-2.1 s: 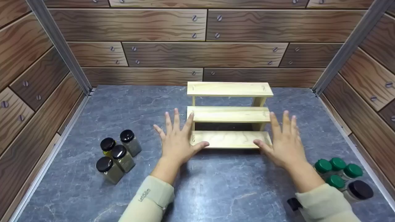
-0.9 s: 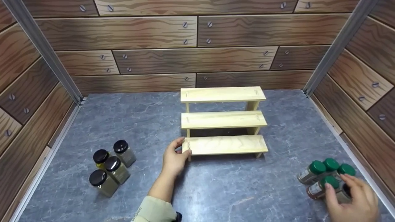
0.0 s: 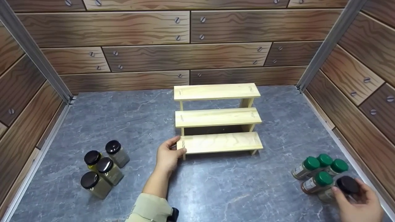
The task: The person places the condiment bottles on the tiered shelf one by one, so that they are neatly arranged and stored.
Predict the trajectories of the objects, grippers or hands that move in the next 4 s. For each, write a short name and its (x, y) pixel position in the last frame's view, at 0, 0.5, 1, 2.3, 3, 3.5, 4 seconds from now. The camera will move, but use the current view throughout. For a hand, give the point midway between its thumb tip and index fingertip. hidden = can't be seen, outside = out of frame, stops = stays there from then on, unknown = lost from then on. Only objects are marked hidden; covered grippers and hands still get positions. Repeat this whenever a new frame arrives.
tall round spice bottle with black cap: (338, 190) (347, 190) (362, 152) (203, 78) (194, 76) stops
right hand: (345, 182) (355, 183) (362, 146) (210, 71) (199, 70) (198, 70) (224, 58)

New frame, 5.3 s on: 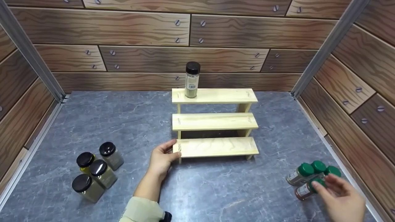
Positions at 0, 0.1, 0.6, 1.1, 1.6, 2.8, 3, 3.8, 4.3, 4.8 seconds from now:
green-capped bottle of red spice: (308, 190) (308, 190) (310, 189) (318, 181) (302, 127) (220, 81) stops
right hand: (322, 179) (321, 180) (316, 184) (319, 176) (305, 123) (223, 76) (223, 78) (260, 79) (337, 109) (333, 162)

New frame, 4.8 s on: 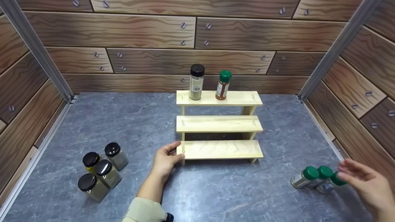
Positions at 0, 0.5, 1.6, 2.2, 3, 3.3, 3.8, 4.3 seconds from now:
green-capped bottle with blue and white label: (331, 183) (332, 183) (297, 102) (254, 82) (246, 86) stops
right hand: (342, 168) (329, 177) (299, 101) (256, 81) (249, 84) (255, 82) (310, 95) (340, 145)

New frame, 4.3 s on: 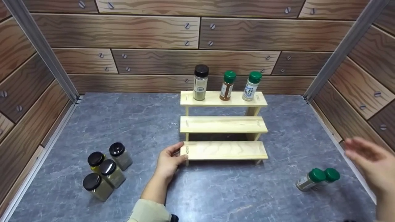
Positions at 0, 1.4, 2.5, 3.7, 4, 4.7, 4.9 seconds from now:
green-capped bottle of pale spice: (328, 176) (344, 155) (224, 110) (202, 114) stops
right hand: (348, 147) (347, 152) (229, 109) (206, 112) (210, 113) (310, 136) (319, 154)

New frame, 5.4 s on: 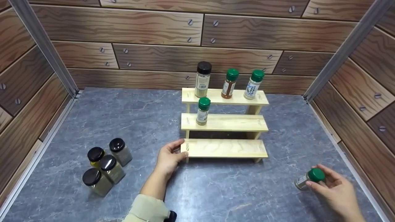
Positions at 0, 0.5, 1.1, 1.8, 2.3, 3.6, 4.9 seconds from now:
green-capped bottle of grey-green spice: (310, 179) (309, 177) (282, 133) (242, 109) (231, 110) stops
left hand: (192, 149) (192, 149) (192, 149) (192, 149) (192, 148) (192, 149) (167, 146)
right hand: (311, 173) (311, 174) (286, 133) (245, 109) (235, 110) (277, 131) (263, 147)

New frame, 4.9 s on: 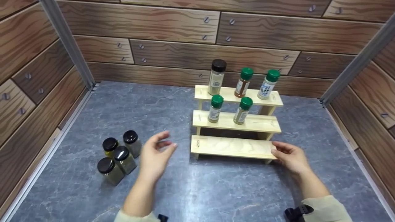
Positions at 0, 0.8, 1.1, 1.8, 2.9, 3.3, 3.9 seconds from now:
square spice jar with black lid: (111, 171) (111, 171) (109, 171) (111, 153) (265, 110) (274, 112) (271, 113)
left hand: (178, 141) (112, 167) (116, 168) (122, 148) (276, 110) (284, 109) (279, 110)

